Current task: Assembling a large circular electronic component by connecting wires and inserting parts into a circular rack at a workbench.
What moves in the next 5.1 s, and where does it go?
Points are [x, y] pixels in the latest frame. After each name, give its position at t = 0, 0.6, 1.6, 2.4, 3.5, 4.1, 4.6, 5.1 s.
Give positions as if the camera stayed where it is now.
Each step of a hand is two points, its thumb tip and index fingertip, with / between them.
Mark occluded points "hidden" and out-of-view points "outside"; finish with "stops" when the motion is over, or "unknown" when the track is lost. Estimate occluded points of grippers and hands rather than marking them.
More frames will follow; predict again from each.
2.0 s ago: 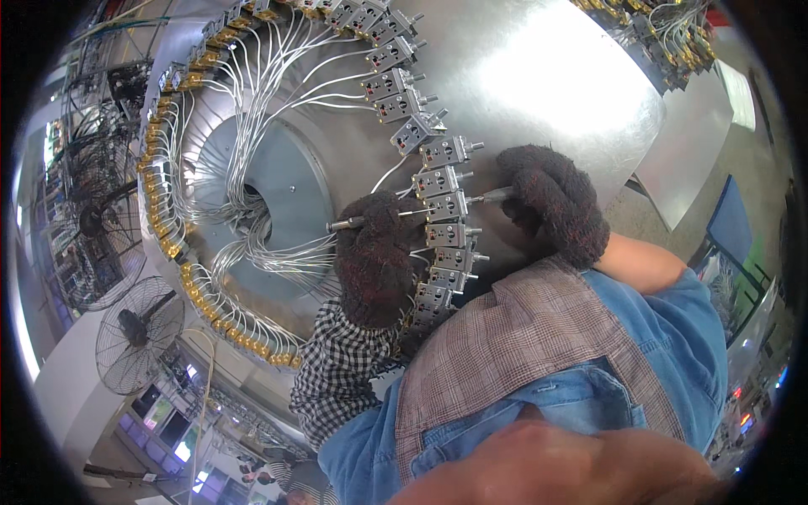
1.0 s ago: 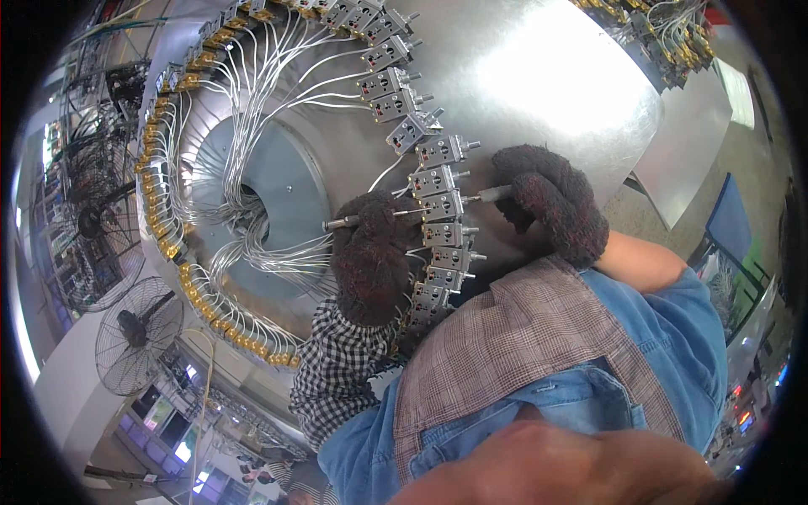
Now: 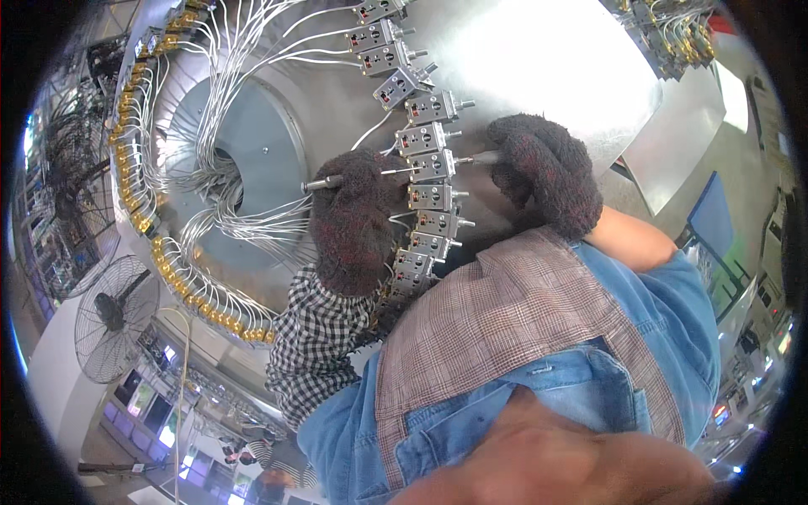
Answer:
thin metal screwdriver: [341, 181] [338, 181] [343, 178] [341, 179] [339, 181] [339, 182] [336, 198] [347, 195]
gray-handled screwdriver: [487, 158] [488, 160] [491, 161] [489, 159] [488, 160] [487, 159] [502, 165] [503, 194]
left hand: [371, 166]/[378, 156] [398, 180]/[387, 160] [406, 175]/[396, 158] [395, 178]/[388, 160] [387, 180]/[377, 158] [403, 186]/[380, 159] [394, 193]/[385, 183] [360, 188]/[384, 177]
right hand: [506, 181]/[498, 135] [507, 174]/[501, 138] [509, 168]/[505, 136] [519, 153]/[504, 126] [514, 154]/[501, 131] [515, 155]/[501, 123] [533, 164]/[521, 132] [530, 196]/[520, 163]

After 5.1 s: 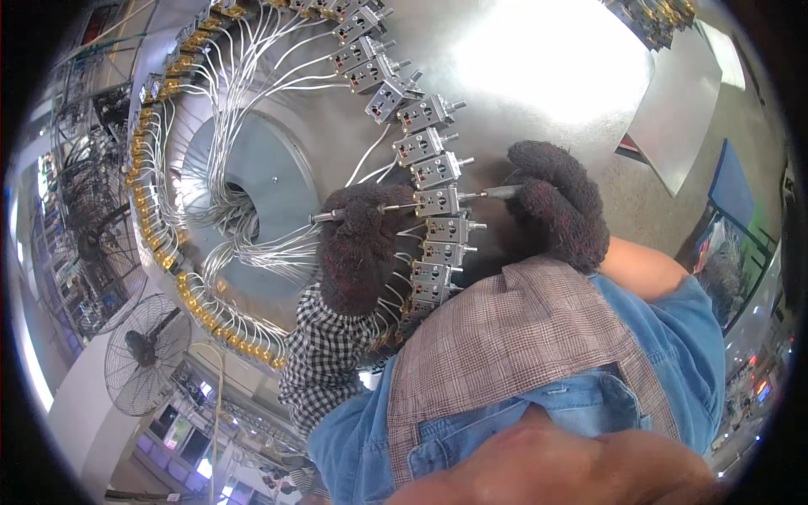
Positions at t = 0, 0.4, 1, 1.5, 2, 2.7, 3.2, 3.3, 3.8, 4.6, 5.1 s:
gray-handled screwdriver: [502, 192] [495, 197] [493, 200] [488, 201] [490, 203] [489, 200] [491, 199] [492, 198] [510, 187] [415, 116] [319, 64]
left hand: [357, 204]/[381, 192] [358, 204]/[390, 196] [359, 200]/[382, 195] [373, 202]/[385, 192] [360, 195]/[391, 195] [360, 204]/[377, 192] [359, 201]/[379, 193] [359, 198]/[381, 191] [356, 203]/[376, 196] [355, 202]/[374, 178] [350, 186]/[376, 170]
right hand: [530, 188]/[516, 157] [519, 197]/[506, 162] [519, 212]/[507, 184] [515, 207]/[501, 179] [520, 211]/[509, 176] [519, 207]/[507, 174] [514, 213]/[503, 178] [514, 213]/[506, 178] [528, 189]/[522, 158] [265, 228]/[253, 209] [347, 63]/[324, 55]

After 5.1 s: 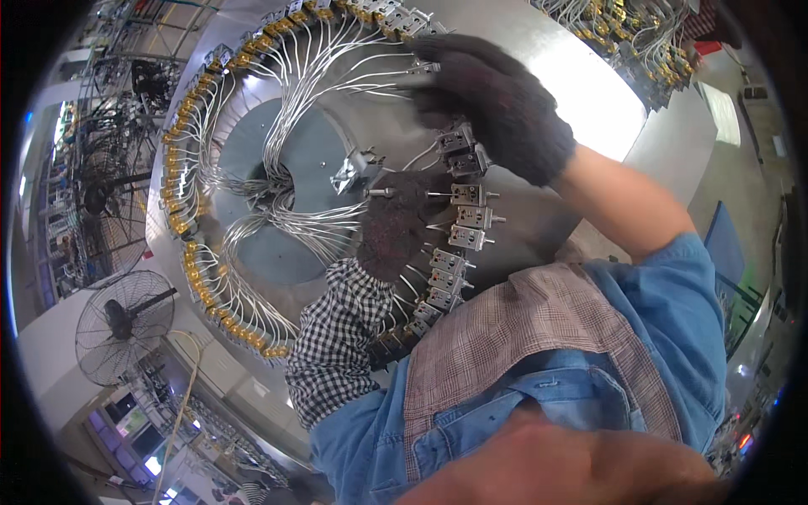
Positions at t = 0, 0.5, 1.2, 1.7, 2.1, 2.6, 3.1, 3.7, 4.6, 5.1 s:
thin metal screwdriver: [395, 192] [383, 130] [366, 88] [362, 100] [366, 107] [376, 108] stops
gray-handled screwdriver: [427, 67] [424, 51] [459, 19] [472, 47] [491, 58] [489, 65] stops
left hand: [400, 179]/[424, 172] [404, 116]/[416, 113] [398, 78]/[401, 70] [387, 95]/[387, 78] [384, 95]/[393, 88] [412, 94]/[424, 94] [395, 95]/[425, 100] [395, 93]/[417, 97] [395, 97]/[421, 96] [393, 96]/[406, 97]
right hand: [453, 71]/[425, 64] [452, 44]/[432, 41] [472, 19]/[455, 7] [489, 64]/[477, 33] [503, 37]/[496, 46] [504, 45]/[495, 50] [500, 44]/[487, 40] [498, 42]/[484, 34] [496, 38]/[482, 33] [491, 33]/[484, 41]

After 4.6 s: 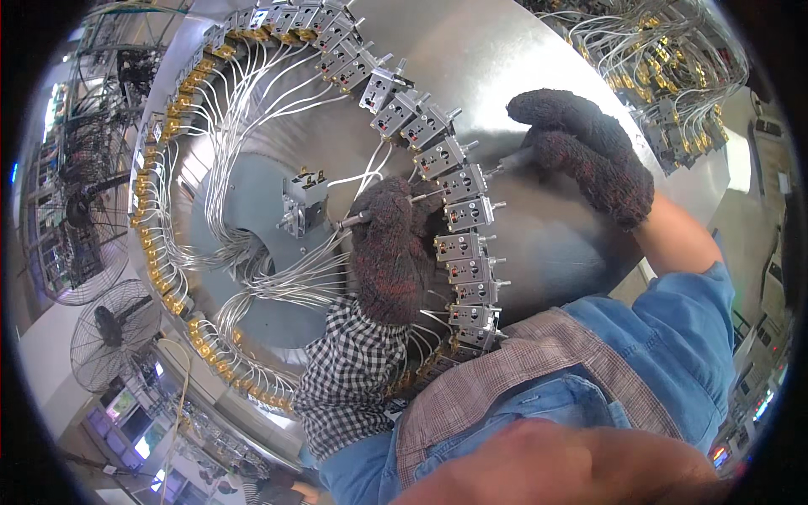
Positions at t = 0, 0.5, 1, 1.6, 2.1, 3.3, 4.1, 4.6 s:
thin metal screwdriver: [374, 215] [377, 216] [375, 214] [368, 224] [378, 234] stops
gray-handled screwdriver: [515, 159] [518, 162] [518, 160] [538, 166] [524, 199] stops
left hand: [397, 194]/[427, 181] [395, 198]/[410, 187] [396, 197]/[418, 186] [394, 216]/[411, 198] [416, 229]/[410, 208] [405, 227]/[406, 208] [398, 228]/[407, 209] [399, 222]/[406, 205]
right hand: [541, 136]/[520, 111] [537, 126]/[520, 120] [543, 127]/[522, 112] [567, 150]/[545, 127] [556, 180]/[536, 155] [549, 200]/[539, 175] [553, 188]/[534, 162] [543, 205]/[530, 174]

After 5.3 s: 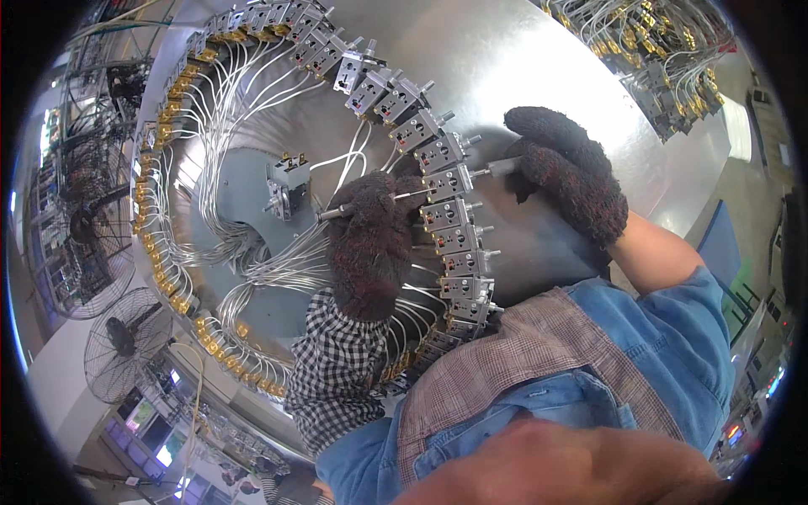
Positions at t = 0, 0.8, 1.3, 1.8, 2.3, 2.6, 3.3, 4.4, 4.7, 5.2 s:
thin metal screwdriver: [356, 207] [363, 237] [362, 238] [362, 240] [360, 236] [359, 233] stops
gray-handled screwdriver: [504, 167] [507, 203] [509, 207] [505, 206] [507, 202] [506, 199] [507, 199] stops
left hand: [390, 203]/[387, 186] [391, 226]/[403, 213] [365, 225]/[386, 216] [371, 225]/[393, 214] [368, 223]/[379, 211] [373, 217]/[384, 210] [370, 224]/[380, 197] [371, 224]/[383, 203] [389, 219]/[386, 211] [373, 222]/[383, 200]
right hand: [531, 151]/[513, 123] [536, 203]/[519, 172] [541, 199]/[523, 171] [533, 213]/[522, 178] [527, 206]/[517, 170] [528, 195]/[518, 159] [533, 197]/[520, 160] [550, 186]/[529, 158] [539, 186]/[520, 163] [547, 187]/[529, 153]

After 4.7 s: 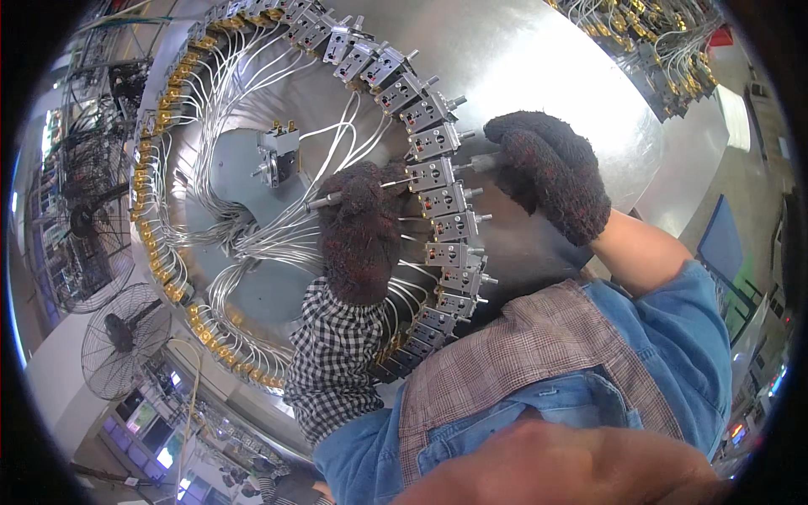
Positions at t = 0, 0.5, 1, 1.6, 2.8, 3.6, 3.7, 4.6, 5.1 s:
thin metal screwdriver: [345, 196] [341, 196] [358, 225] [360, 223] [360, 215] stops
gray-handled screwdriver: [485, 162] [486, 160] [507, 182] [501, 182] [505, 178] stops
left hand: [366, 186]/[364, 178] [351, 189]/[361, 170] [398, 221]/[403, 202] [383, 218]/[397, 192] [417, 219]/[404, 189] [419, 214]/[412, 192] [416, 210]/[411, 191] [433, 222]/[423, 199] [433, 226]/[421, 193]
right hand: [512, 146]/[494, 128] [520, 146]/[501, 116] [536, 171]/[522, 134] [525, 182]/[513, 147] [525, 183]/[513, 144] [533, 175]/[520, 133] [536, 174]/[522, 136] [532, 176]/[518, 142] [530, 165]/[516, 134]

